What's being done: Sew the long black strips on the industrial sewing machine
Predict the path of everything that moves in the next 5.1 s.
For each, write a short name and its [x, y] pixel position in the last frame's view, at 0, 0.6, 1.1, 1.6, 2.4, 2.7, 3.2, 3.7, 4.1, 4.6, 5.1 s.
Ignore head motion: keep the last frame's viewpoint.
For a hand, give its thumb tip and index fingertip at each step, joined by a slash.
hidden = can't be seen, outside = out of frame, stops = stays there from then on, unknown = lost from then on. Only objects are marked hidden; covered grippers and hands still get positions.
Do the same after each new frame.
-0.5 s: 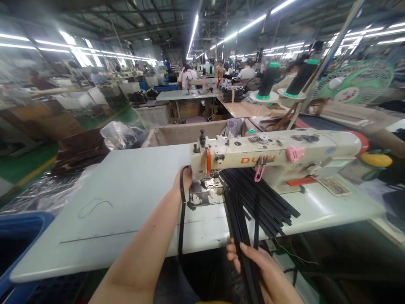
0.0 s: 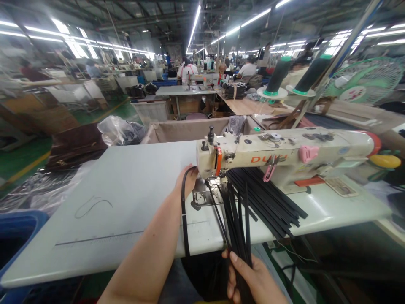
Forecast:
bunch of long black strips: [238, 241] [235, 234] [234, 232] [234, 229] [234, 228] [235, 229] [238, 231] [239, 235] [241, 235] [240, 240] [239, 245]
long black stitched strip: [188, 216] [197, 217] [197, 217] [197, 217] [200, 218] [200, 219] [202, 220] hidden hidden hidden hidden
long black strip: [218, 218] [217, 217] [216, 216] [216, 216] [215, 214] [216, 217] [210, 201] [195, 210] [193, 215] stops
long black strip: hidden hidden hidden hidden hidden hidden hidden [227, 222] [227, 219] [223, 221] [219, 223]
right hand: [228, 251]/[222, 256] [224, 244]/[226, 252] [220, 240]/[226, 246] [220, 239]/[225, 246] [220, 238]/[225, 247] [221, 238]/[226, 247] [231, 242]/[225, 250] [232, 247]/[226, 250] [231, 249]/[234, 259] unknown

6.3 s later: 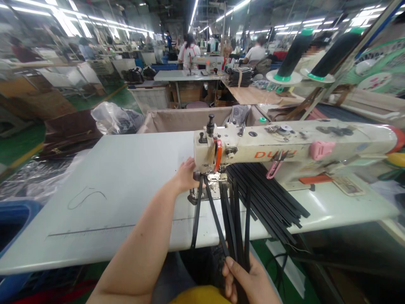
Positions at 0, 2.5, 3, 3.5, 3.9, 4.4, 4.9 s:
right hand: [225, 253]/[224, 253] [226, 256]/[225, 264] [223, 248]/[223, 256] [221, 245]/[221, 258] [222, 243]/[220, 258] [221, 242]/[220, 255] [219, 244]/[222, 249]

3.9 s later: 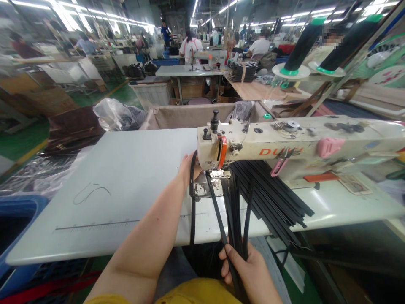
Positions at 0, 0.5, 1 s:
left hand: [205, 165]/[207, 155] [204, 163]/[206, 155] [204, 184]/[206, 163]
right hand: [226, 240]/[223, 254] [224, 238]/[223, 251] [222, 241]/[225, 245]

